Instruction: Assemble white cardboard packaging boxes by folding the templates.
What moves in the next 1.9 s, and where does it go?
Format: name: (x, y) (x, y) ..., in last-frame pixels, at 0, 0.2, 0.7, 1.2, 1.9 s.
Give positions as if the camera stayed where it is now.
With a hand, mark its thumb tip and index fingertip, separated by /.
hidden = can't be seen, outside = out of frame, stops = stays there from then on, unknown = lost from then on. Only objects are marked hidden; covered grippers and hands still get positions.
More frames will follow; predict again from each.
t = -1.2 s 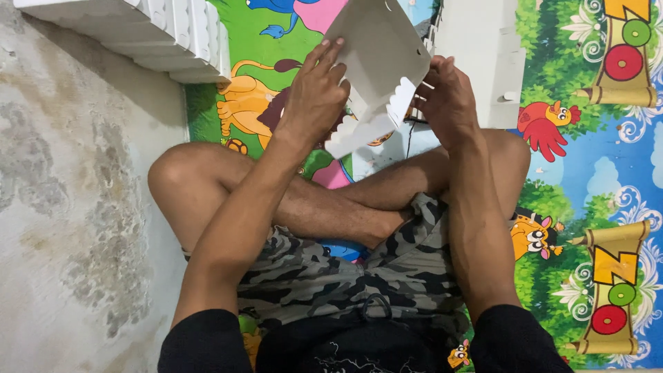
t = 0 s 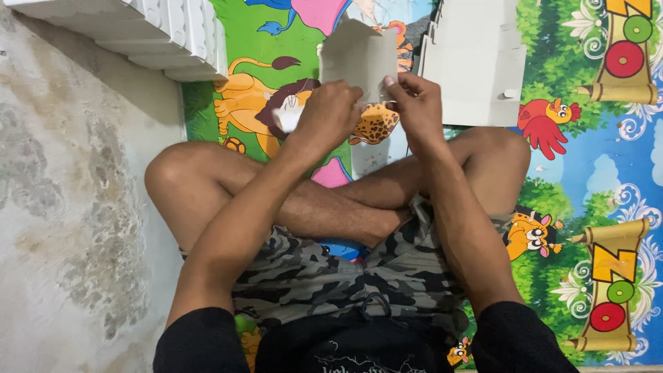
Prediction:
white cardboard box template: (357, 78) (352, 81) (340, 101) (342, 99) (337, 93)
left hand: (358, 108)/(356, 109) (366, 111)/(357, 106) (367, 104)/(362, 89) (358, 95)/(355, 79) (354, 86)/(349, 69)

